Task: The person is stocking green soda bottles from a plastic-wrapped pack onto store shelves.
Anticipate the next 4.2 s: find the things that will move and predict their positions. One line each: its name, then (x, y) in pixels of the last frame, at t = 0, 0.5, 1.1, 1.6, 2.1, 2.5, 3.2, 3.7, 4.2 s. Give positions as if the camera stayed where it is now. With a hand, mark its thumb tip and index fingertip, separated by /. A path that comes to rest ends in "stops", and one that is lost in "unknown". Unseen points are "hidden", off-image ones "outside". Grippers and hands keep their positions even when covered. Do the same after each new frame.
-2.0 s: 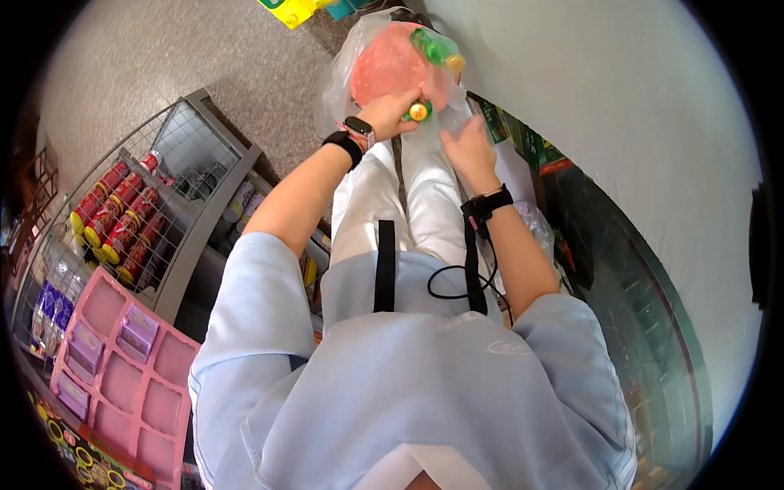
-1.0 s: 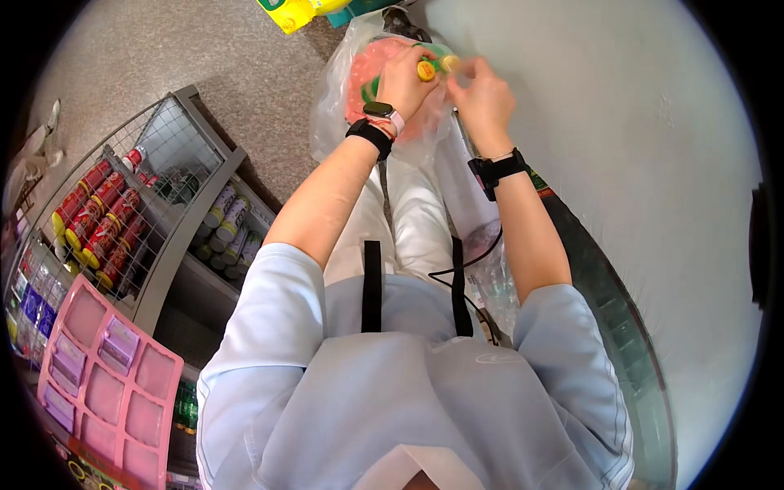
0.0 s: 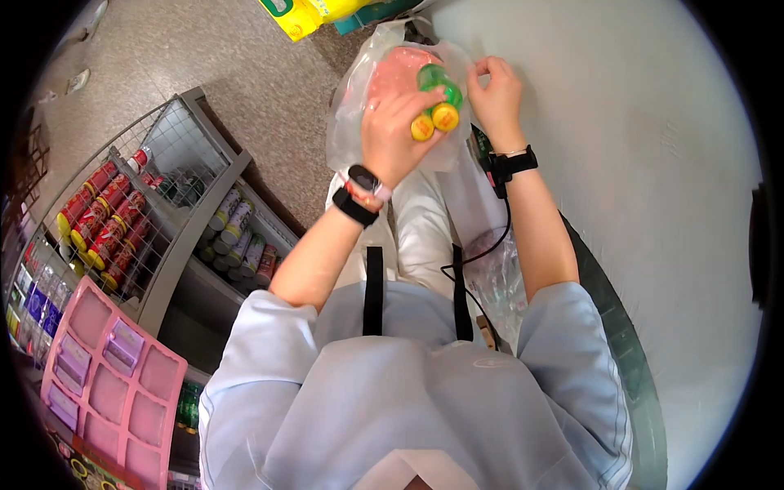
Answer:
green soda bottle with yellow cap: (414, 113) (372, 249) (355, 484) (389, 481) (433, 463) (429, 457) (416, 460) stops
green soda bottle with yellow cap: (439, 93) (425, 183) (393, 378) (352, 421) (343, 467) (337, 485) (306, 485) (308, 483) (302, 483)
clear plastic pack wrap: (394, 100) (390, 106) (373, 447) hidden hidden hidden hidden hidden hidden
left hand: (441, 124)/(441, 95) (420, 248)/(411, 224) (393, 476)/outside (377, 483)/(376, 482) (427, 465)/(430, 464) (428, 460)/(430, 458) (410, 463)/(413, 461) stops
right hand: (470, 65)/(481, 69) (450, 85)/(471, 65) (418, 429)/(354, 452) (389, 472)/(349, 465) outside outside outside outside outside

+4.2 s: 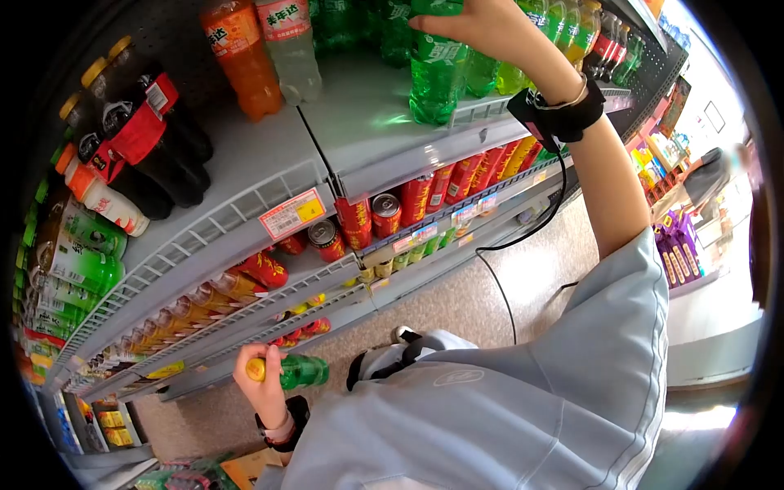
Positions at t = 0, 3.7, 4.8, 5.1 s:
green soda bottle with yellow cap: (294, 371) hidden hidden (405, 39)
green soda bottle with yellow cap: (439, 55) (414, 45) stops

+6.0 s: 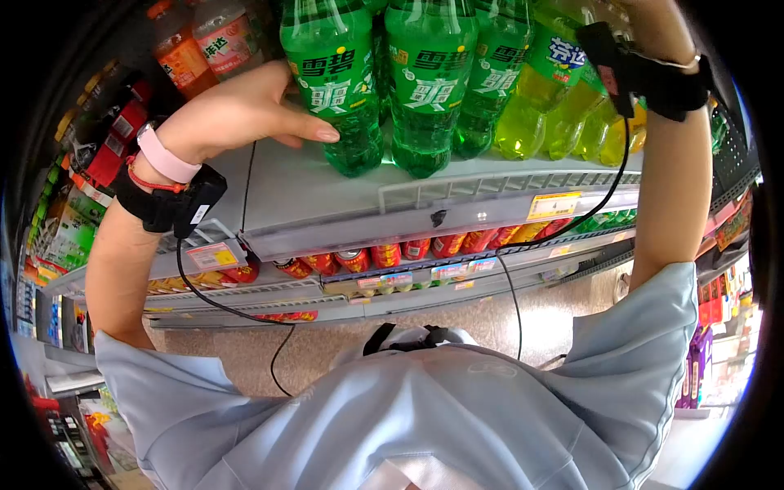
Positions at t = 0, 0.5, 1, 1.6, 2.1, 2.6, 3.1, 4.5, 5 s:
green soda bottle with yellow cap: (333, 76) (332, 89) (335, 92) (340, 90) (345, 90) (349, 85) (349, 85) hidden hidden
green soda bottle with yellow cap: (494, 71) (494, 72) (503, 77) stops
left hand: (333, 132)/(334, 88) (332, 150)/(327, 93) (334, 149)/(328, 96) (331, 153)/(334, 99) (346, 172)/(339, 120) (290, 126)/(296, 77) (347, 73)/(356, 42) unknown

